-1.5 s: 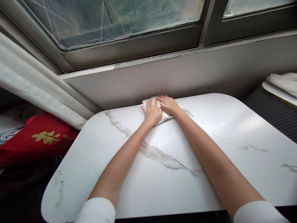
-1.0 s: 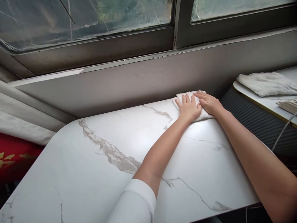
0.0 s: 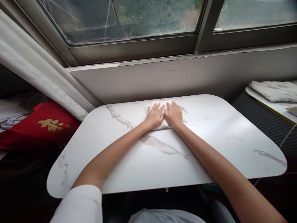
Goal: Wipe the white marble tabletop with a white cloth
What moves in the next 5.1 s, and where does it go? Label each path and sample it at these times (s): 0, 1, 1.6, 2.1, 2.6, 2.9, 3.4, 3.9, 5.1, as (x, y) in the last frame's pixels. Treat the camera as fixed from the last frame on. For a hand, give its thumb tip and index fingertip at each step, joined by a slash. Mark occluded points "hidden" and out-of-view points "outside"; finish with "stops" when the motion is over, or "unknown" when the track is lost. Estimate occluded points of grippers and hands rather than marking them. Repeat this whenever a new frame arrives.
folded white cloth: (164, 116) (95, 132) (164, 115) (221, 118) (226, 133) (179, 134) (94, 146) (103, 162) (252, 151)
left hand: (164, 113)/(164, 106) (97, 131)/(93, 124) (167, 113)/(163, 105) (227, 115)/(223, 107) (231, 133)/(230, 122) (181, 136)/(182, 122) (89, 145)/(94, 135) (104, 162)/(103, 150) (262, 151)/(254, 135)
right hand: (167, 110)/(168, 103) (96, 126)/(93, 120) (167, 109)/(163, 103) (227, 112)/(221, 105) (228, 132)/(228, 120) (182, 131)/(184, 119) (92, 142)/(96, 129) (104, 161)/(99, 146) (260, 151)/(257, 137)

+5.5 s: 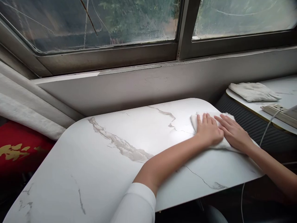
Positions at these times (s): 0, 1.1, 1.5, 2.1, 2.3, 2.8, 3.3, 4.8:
folded white cloth: (214, 130) (199, 137) (197, 175) (172, 122) (167, 112) (167, 117) (172, 171) (144, 118)
left hand: (220, 128)/(212, 117) (207, 136)/(200, 122) (203, 176)/(198, 150) (169, 116)/(168, 109) (166, 108)/(164, 102) (165, 113)/(163, 106) (171, 165)/(170, 145) (142, 116)/(142, 108)
right hand: (216, 122)/(211, 115) (205, 131)/(199, 122) (203, 167)/(197, 147) (174, 117)/(171, 109) (170, 108)/(167, 102) (169, 113)/(166, 106) (175, 164)/(169, 144) (145, 115)/(144, 108)

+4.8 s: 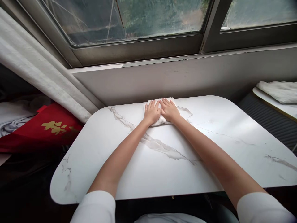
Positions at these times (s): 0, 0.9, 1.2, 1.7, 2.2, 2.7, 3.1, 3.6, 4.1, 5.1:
folded white cloth: (160, 111) (149, 166) (139, 131) (137, 111) (132, 138) (117, 174) (115, 128) (110, 114) (94, 145) (108, 119)
left hand: (158, 108)/(158, 102) (143, 157)/(145, 141) (135, 123)/(137, 116) (134, 106)/(135, 101) (127, 131)/(129, 122) (112, 165)/(115, 148) (112, 123)/(116, 116) (109, 109)/(114, 104) (87, 140)/(93, 130) (106, 115)/(109, 110)
right hand: (162, 108)/(160, 101) (148, 159)/(143, 142) (138, 125)/(137, 115) (136, 108)/(136, 101) (129, 134)/(129, 122) (114, 172)/(113, 150) (113, 126)/(115, 116) (109, 110)/(113, 104) (87, 144)/(93, 130) (107, 117)/(109, 109)

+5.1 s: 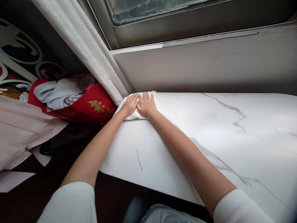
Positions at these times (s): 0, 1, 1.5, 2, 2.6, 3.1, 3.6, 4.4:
folded white cloth: (138, 106) (156, 150) (170, 148) (188, 103) (204, 143) (231, 182) (229, 107) outside
left hand: (137, 101)/(139, 96) (153, 142)/(156, 127) (168, 140)/(168, 125) (186, 97)/(185, 91) (206, 136)/(202, 121) (233, 170)/(230, 146) (230, 100)/(227, 93) outside
right hand: (138, 104)/(140, 95) (156, 148)/(154, 129) (171, 146)/(168, 127) (189, 100)/(187, 91) (208, 141)/(203, 123) (233, 176)/(227, 147) (232, 103)/(227, 94) outside

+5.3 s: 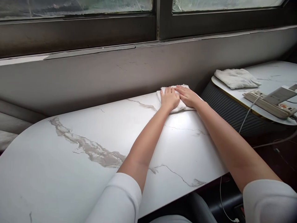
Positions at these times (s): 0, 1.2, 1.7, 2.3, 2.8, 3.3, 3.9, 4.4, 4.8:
folded white cloth: (177, 98) (216, 154) (183, 107) (174, 103) (186, 152) (169, 142) (151, 104) (153, 147) (146, 186)
left hand: (175, 93)/(173, 88) (221, 149)/(212, 130) (182, 101)/(179, 95) (174, 98)/(170, 92) (191, 146)/(185, 129) (169, 137)/(166, 123) (148, 99)/(148, 93) (153, 142)/(151, 127) (145, 180)/(145, 154)
right hand: (178, 94)/(173, 89) (221, 150)/(212, 130) (185, 102)/(179, 95) (177, 97)/(172, 91) (192, 145)/(185, 128) (172, 134)/(167, 122) (153, 99)/(149, 93) (155, 141)/(149, 125) (149, 177)/(140, 153)

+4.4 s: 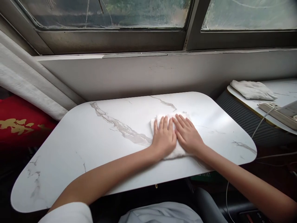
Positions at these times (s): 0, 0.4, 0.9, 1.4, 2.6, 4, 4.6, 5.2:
folded white cloth: (173, 135) (168, 161) (151, 108) (149, 108) (127, 110) (100, 140) (97, 109) (66, 153)
left hand: (174, 130)/(171, 119) (167, 156)/(167, 138) (149, 102)/(150, 98) (147, 104)/(148, 98) (125, 106)/(126, 100) (95, 134)/(100, 124) (93, 105)/(97, 100) (63, 147)/(71, 134)
right hand: (175, 130)/(171, 117) (170, 155)/(164, 135) (152, 103)/(150, 98) (150, 104)/(149, 98) (128, 106)/(127, 99) (98, 136)/(99, 123) (96, 105)/(101, 97) (66, 148)/(71, 131)

